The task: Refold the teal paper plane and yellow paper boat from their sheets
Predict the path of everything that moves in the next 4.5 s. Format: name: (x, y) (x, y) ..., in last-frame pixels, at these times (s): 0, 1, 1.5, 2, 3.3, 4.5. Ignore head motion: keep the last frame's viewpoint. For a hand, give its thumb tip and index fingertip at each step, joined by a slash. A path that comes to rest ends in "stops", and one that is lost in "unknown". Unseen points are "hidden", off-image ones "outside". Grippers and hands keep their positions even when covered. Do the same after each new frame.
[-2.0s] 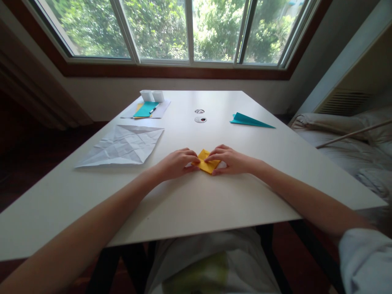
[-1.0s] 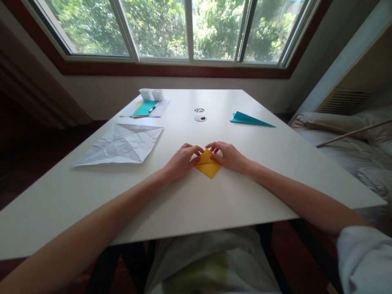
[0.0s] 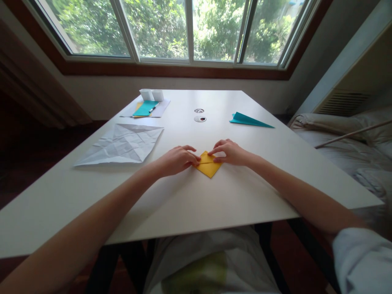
yellow paper boat: (208, 165) (209, 163) (204, 157) (204, 146) (205, 162) (205, 163)
left hand: (192, 163)/(200, 167) (194, 163)/(206, 158) (190, 154)/(196, 155) (195, 149)/(193, 147) (195, 160)/(198, 161) (192, 176)/(208, 169)
right hand: (214, 160)/(208, 155) (219, 160)/(211, 156) (219, 162)/(212, 161) (218, 147)/(215, 145) (217, 160)/(212, 161) (217, 166)/(211, 166)

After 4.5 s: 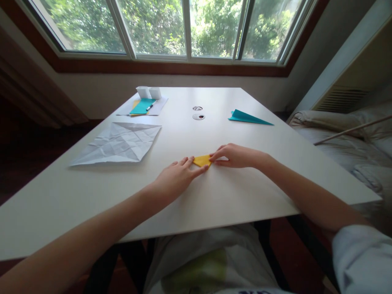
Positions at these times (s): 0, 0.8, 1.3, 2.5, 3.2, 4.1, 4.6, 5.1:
yellow paper boat: (203, 161) (201, 161) (202, 161) (201, 149) stops
left hand: (190, 174)/(206, 167) (187, 175)/(205, 166) (187, 174)/(206, 166) (201, 155)/(197, 155) (202, 150)/(198, 147) (196, 145)/(196, 143) (199, 151)/(196, 146) (203, 160)/(202, 155)
right hand: (216, 163)/(209, 163) (216, 165)/(209, 163) (221, 166)/(209, 162) (206, 158)/(208, 158) (201, 159)/(198, 145) (208, 147)/(205, 141) (206, 148)/(203, 145) (206, 148)/(205, 141)

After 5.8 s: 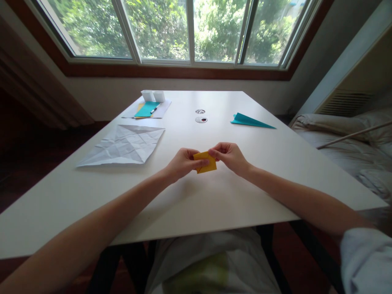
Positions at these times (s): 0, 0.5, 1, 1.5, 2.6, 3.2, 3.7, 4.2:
yellow paper boat: (206, 162) (208, 156) (204, 149) (206, 155) (209, 163) (211, 166) stops
left hand: (211, 162)/(207, 164) (209, 165)/(208, 163) (206, 157)/(205, 154) (204, 154)/(202, 154) (207, 157)/(205, 156) (204, 158)/(204, 158) (198, 162)/(200, 162) (201, 162)/(201, 164)
right hand: (208, 152)/(211, 154) (212, 145)/(214, 148) (209, 157)/(213, 157) (212, 154)/(212, 157) (213, 157)/(210, 156) (217, 158)/(215, 158) (221, 160)/(220, 158) (218, 160)/(216, 162)

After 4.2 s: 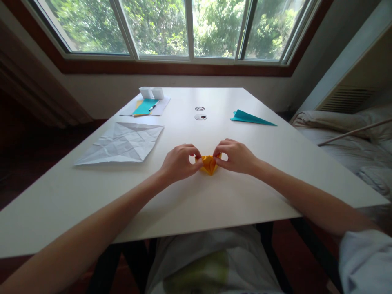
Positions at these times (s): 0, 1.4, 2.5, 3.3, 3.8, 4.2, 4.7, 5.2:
yellow paper boat: (209, 164) (210, 166) (209, 166) (209, 167) (211, 145) (207, 145) (208, 158) (213, 156)
left hand: (200, 160)/(200, 161) (207, 157)/(206, 160) (204, 160)/(205, 161) (209, 159)/(207, 159) (208, 156)/(208, 146) (207, 154)/(208, 145) (210, 160)/(208, 157) (214, 160)/(209, 163)
right hand: (217, 158)/(216, 159) (215, 158)/(213, 161) (212, 159)/(210, 161) (212, 159)/(210, 160) (217, 141)/(217, 140) (212, 149)/(212, 148) (209, 155)/(207, 148) (208, 155)/(207, 153)

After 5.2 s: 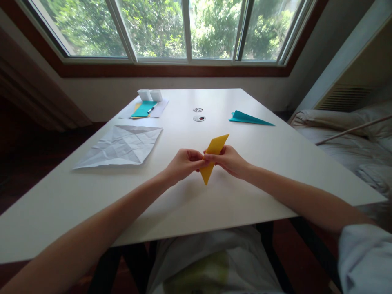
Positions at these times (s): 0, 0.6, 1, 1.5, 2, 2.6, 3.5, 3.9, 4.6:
yellow paper boat: (211, 158) (212, 159) (213, 160) (209, 158) (211, 155) (206, 160) (202, 163) (202, 163) (206, 162)
left hand: (212, 162)/(207, 164) (212, 166)/(205, 167) (212, 167)/(204, 168) (208, 160)/(205, 160) (201, 155)/(197, 155) (197, 157)/(196, 160) (202, 167)/(198, 160) (203, 167)/(199, 159) (198, 169)/(197, 158)
right hand: (206, 157)/(205, 154) (208, 153)/(208, 155) (210, 147)/(211, 151) (216, 141)/(216, 144) (217, 150)/(216, 150) (208, 162)/(206, 159) (206, 165)/(207, 162) (205, 165)/(206, 163) (222, 155)/(219, 151)

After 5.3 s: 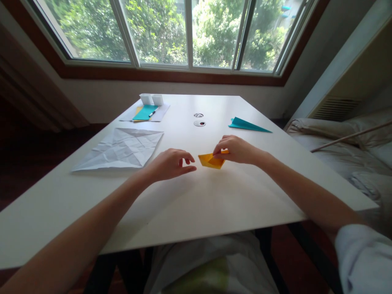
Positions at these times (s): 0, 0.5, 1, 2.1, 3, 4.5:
yellow paper boat: (213, 161) (254, 128) (258, 132) stops
creased white paper sheet: (122, 149) (122, 149) (122, 149) (156, 150) (203, 160) (208, 172)
left hand: (195, 169)/(194, 165) (193, 165)/(192, 165) (191, 163)/(190, 164) (168, 158)/(167, 151) (212, 183)/(206, 158) (198, 178)/(197, 165)
right hand: (217, 155)/(215, 157) (257, 126)/(257, 125) (260, 127)/(260, 126) (223, 159)/(220, 161) (216, 185)/(211, 156) (217, 162)/(214, 160)

